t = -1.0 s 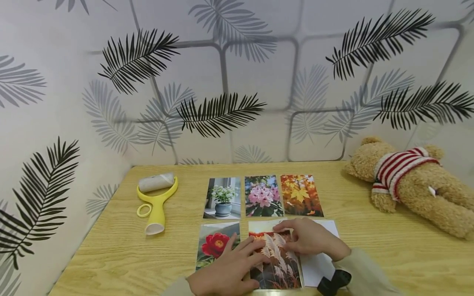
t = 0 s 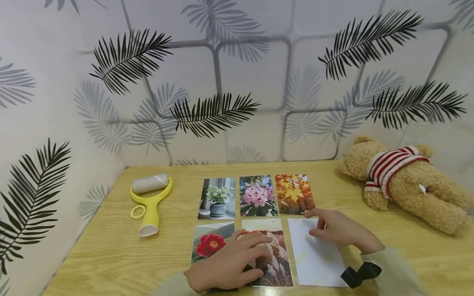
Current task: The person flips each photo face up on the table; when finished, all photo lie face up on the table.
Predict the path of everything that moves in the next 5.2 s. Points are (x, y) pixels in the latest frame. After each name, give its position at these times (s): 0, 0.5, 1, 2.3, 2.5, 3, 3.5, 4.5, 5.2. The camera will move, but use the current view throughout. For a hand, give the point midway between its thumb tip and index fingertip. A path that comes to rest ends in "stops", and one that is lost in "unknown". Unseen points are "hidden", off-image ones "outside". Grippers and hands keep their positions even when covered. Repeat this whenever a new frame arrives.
red landscape photo with white back: (316, 251) (316, 251) (316, 251) (321, 246) (321, 241) (316, 234) (310, 229) (304, 233) (322, 246)
left hand: (267, 256) (293, 251) (299, 259) (301, 257) (301, 237) (284, 208) (284, 212) (297, 216) (314, 249)
right hand: (301, 220) (313, 215) (310, 218) (319, 228) (320, 223) (318, 216) (314, 208) (299, 202) (314, 226)

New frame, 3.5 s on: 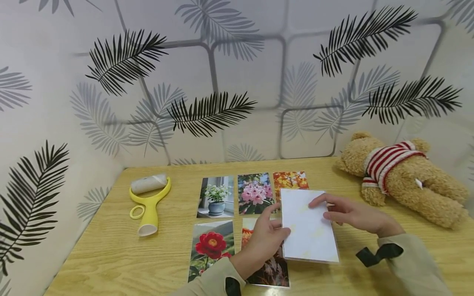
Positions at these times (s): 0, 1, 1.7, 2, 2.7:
red landscape photo with white back: (308, 225) (301, 230) (319, 242) (324, 250) (315, 249)
left hand: (282, 209) (294, 213) (311, 245) (315, 267) (304, 267)
right hand: (312, 205) (296, 199) (311, 222) (318, 233) (308, 227)

